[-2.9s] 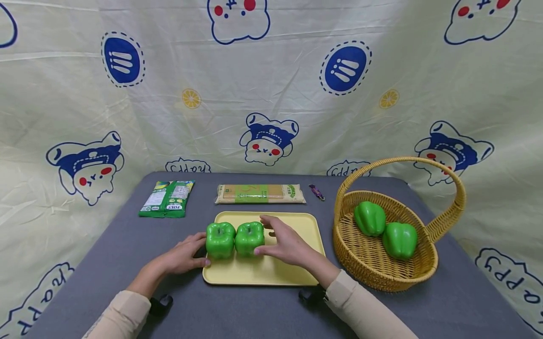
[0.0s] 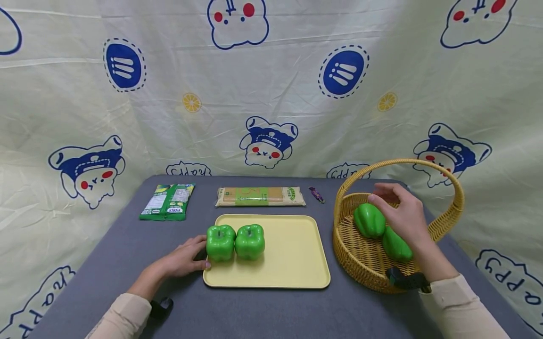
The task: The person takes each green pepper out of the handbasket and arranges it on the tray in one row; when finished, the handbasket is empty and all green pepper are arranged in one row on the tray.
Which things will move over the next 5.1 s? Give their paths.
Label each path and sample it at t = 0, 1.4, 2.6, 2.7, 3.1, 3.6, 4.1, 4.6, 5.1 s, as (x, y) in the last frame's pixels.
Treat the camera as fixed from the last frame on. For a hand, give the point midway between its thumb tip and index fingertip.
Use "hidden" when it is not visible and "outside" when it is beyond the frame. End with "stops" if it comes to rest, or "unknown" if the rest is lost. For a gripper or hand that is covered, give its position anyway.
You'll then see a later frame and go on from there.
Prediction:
green bell pepper: (369, 220) (368, 220) (365, 224) (364, 224) (361, 227) (360, 231) (359, 231) (359, 227) (363, 219)
right hand: (379, 190) (375, 200) (368, 211) (367, 213) (361, 216) (357, 218) (358, 221) (359, 217) (365, 209)

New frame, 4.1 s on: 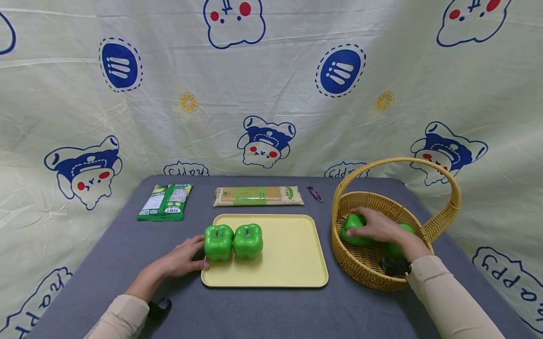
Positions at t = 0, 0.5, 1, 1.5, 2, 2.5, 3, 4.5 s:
green bell pepper: (356, 230) (357, 226) (361, 218) (367, 213) (365, 217) (353, 226) (328, 231) (284, 236)
right hand: (356, 220) (356, 216) (363, 208) (371, 204) (371, 210) (359, 219) (338, 226) (295, 231)

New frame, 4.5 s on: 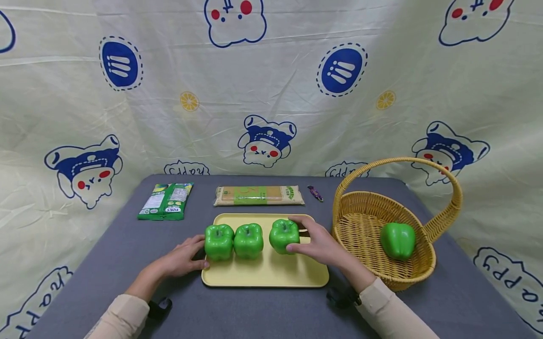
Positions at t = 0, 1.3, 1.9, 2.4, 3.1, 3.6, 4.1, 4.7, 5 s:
right hand: (295, 231) (290, 230) (292, 229) (303, 227) (327, 222) (347, 220) (368, 218) (384, 218) (389, 220)

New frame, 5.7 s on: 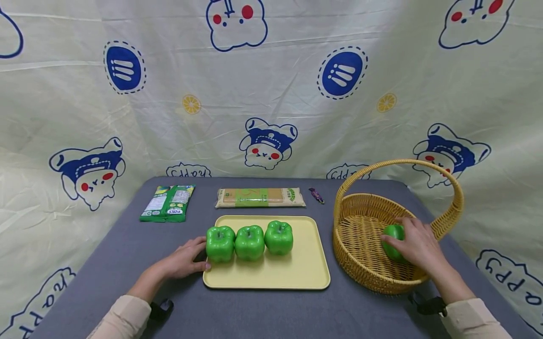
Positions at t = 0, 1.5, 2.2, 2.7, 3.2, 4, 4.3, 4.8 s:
green bell pepper: (396, 242) (386, 246) (385, 246) (384, 243) (381, 240) (368, 232) (359, 230) (344, 226)
right hand: (394, 226) (382, 233) (383, 236) (383, 233) (381, 228) (373, 223) (364, 222) (350, 222)

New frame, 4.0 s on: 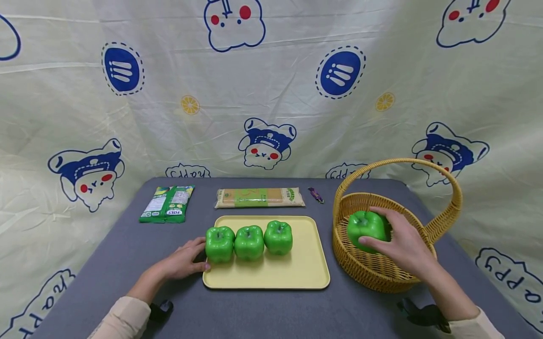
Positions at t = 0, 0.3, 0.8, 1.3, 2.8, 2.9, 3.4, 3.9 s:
green bell pepper: (367, 231) (358, 229) (343, 226) (329, 224) (307, 237) stops
right hand: (372, 222) (363, 221) (350, 222) (335, 221) (316, 233) stops

